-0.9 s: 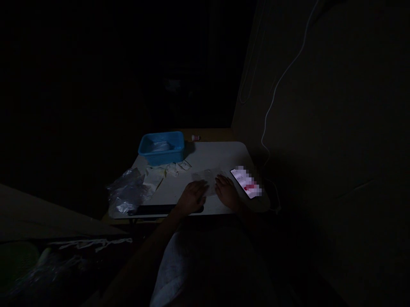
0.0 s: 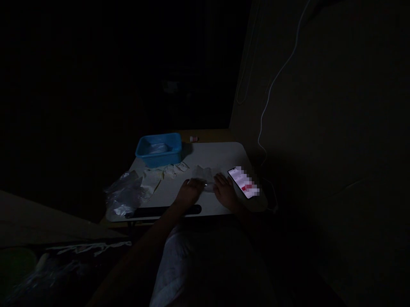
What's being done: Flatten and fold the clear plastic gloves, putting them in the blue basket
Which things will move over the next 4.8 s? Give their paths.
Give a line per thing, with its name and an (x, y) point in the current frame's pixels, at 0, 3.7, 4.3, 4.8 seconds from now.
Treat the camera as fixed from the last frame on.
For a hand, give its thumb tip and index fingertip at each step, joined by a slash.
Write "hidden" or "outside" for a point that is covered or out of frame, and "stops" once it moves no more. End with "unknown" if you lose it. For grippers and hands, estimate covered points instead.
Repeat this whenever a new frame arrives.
left hand: (198, 189)/(204, 184) (195, 179)/(194, 179) stops

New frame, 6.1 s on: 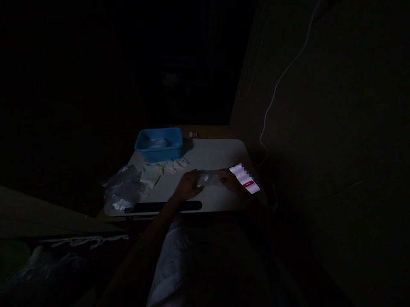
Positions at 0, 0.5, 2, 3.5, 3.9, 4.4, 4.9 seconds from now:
left hand: (202, 188)/(203, 173) (199, 181)/(202, 174) (198, 180)/(202, 177) (195, 177)/(197, 173) stops
right hand: (221, 178)/(215, 174) (216, 176)/(212, 171) (221, 180)/(215, 174) (209, 189)/(206, 172) (208, 191)/(199, 185) (204, 191)/(200, 185) (208, 188)/(204, 182)

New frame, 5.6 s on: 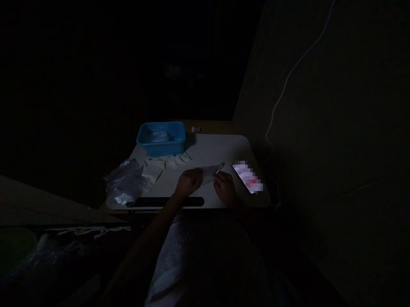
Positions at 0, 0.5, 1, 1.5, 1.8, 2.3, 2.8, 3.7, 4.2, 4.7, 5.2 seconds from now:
left hand: (201, 178)/(204, 174) (201, 181)/(204, 178) (200, 178)/(202, 169) (199, 178)/(199, 168) (197, 174)/(196, 163) (220, 178)/(217, 170) (215, 178)/(211, 168) (202, 177)/(198, 166) (202, 177)/(198, 167) (202, 177)/(198, 166) (195, 170)/(196, 164)
right hand: (216, 181)/(211, 176) (224, 177)/(218, 171) (222, 176)/(217, 169) (215, 182)/(217, 170) (213, 184)/(218, 169) (216, 184)/(217, 169) (214, 184)/(218, 170) (216, 172)/(213, 163) (212, 161)/(212, 157) (215, 165)/(215, 160) (219, 166)/(221, 168)

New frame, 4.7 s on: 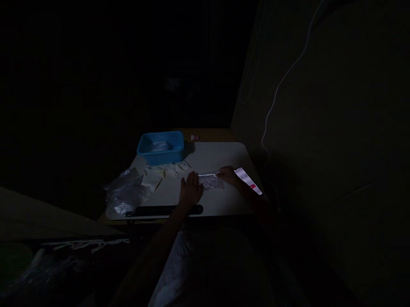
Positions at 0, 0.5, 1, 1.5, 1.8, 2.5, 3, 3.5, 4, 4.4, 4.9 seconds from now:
clear plastic glove: (209, 181) (210, 182) (201, 181) (203, 175) (203, 174) (204, 172) (203, 179) (204, 180) (206, 176) (205, 177) hidden
left hand: (201, 185)/(197, 174) (194, 178)/(195, 171) (196, 181)/(196, 187) (199, 173)/(199, 177) (198, 173)/(199, 177) (198, 173)/(200, 177) (197, 175)/(198, 175) (196, 176)/(198, 175) (200, 179)/(204, 169) (200, 182)/(201, 172) (199, 185)/(201, 173)
right hand: (214, 172)/(214, 168) (218, 173)/(220, 175) unknown

